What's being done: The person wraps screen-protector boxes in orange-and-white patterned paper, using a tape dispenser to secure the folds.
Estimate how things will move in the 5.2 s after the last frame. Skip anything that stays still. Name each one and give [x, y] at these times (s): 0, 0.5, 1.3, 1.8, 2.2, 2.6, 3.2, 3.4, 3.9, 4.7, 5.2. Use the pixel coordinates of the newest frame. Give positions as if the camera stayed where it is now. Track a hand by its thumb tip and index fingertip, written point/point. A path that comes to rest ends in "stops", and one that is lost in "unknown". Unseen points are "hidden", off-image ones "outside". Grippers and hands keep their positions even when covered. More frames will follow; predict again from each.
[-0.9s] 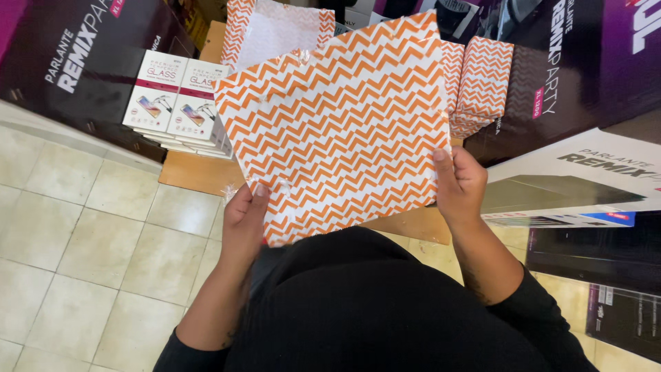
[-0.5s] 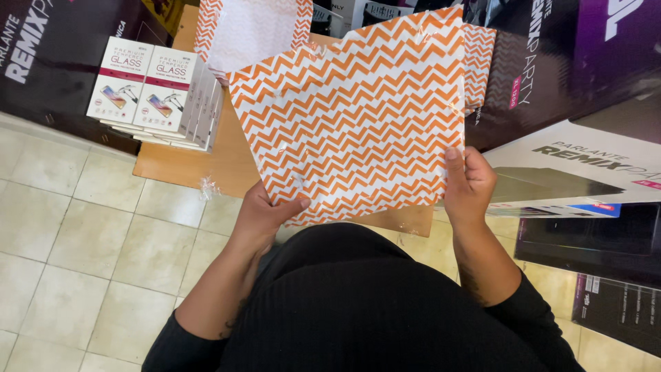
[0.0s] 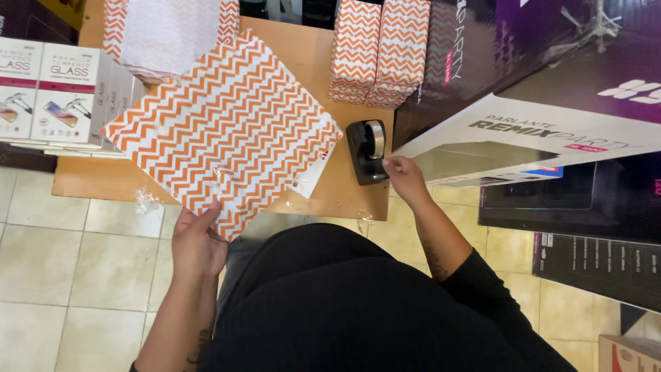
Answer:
orange-and-white zigzag paper sheet: [224, 134] [270, 170] [284, 158] [280, 149] [276, 150] [276, 151] [277, 150] [276, 149] [277, 152] [257, 148] [253, 119]
strip of clear tape: hidden [383, 172] [377, 207] [339, 187] [284, 189] [284, 191] [285, 192] [284, 191] [286, 197] [267, 193] [254, 185]
left hand: [218, 202]/[208, 185] [256, 212]/[249, 197] [244, 190]/[258, 188] [267, 190]/[266, 187] [290, 201]/[284, 190] [289, 207]/[286, 191] [292, 212]/[292, 197] [293, 201]/[293, 197] [278, 185]/[275, 187] [258, 173]/[259, 178] [227, 158]/[251, 149]
right hand: [382, 161]/[385, 160] [391, 167]/[386, 173] [379, 194]/[379, 202] [344, 188]/[344, 193] [284, 191]/[286, 197] [285, 193]/[287, 198] [288, 196]/[291, 202] [287, 196]/[291, 201] [287, 204]/[292, 208] [300, 214]/[312, 208] [290, 224]/[281, 214]

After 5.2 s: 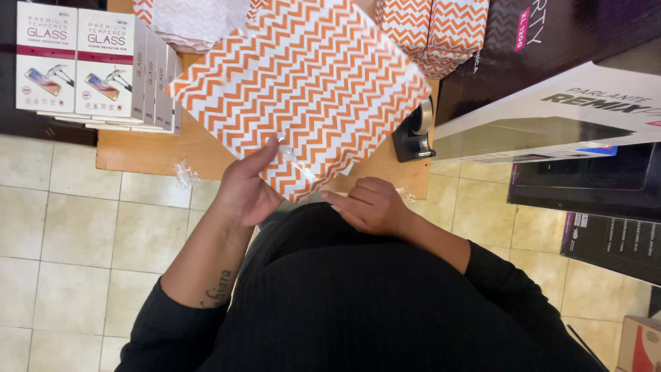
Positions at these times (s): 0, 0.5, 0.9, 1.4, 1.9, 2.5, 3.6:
orange-and-white zigzag paper sheet: [299, 95] [267, 91] [268, 91] [255, 86] [278, 94] [277, 105] [201, 68]
strip of clear tape: hidden hidden [433, 140] [387, 188] [320, 188] [316, 186] hidden
left hand: [273, 137]/[296, 127] [252, 148]/[269, 121] [255, 153]/[272, 124] [253, 160]/[271, 134] [286, 170]/[292, 144] [290, 187]/[300, 158] [261, 212]/[268, 182]
right hand: [336, 206]/[327, 196] [431, 149]/[433, 148] [440, 148]/[441, 154] [390, 183]/[389, 186] [333, 184]/[333, 187] [331, 185]/[339, 190] [319, 216]/[308, 179]

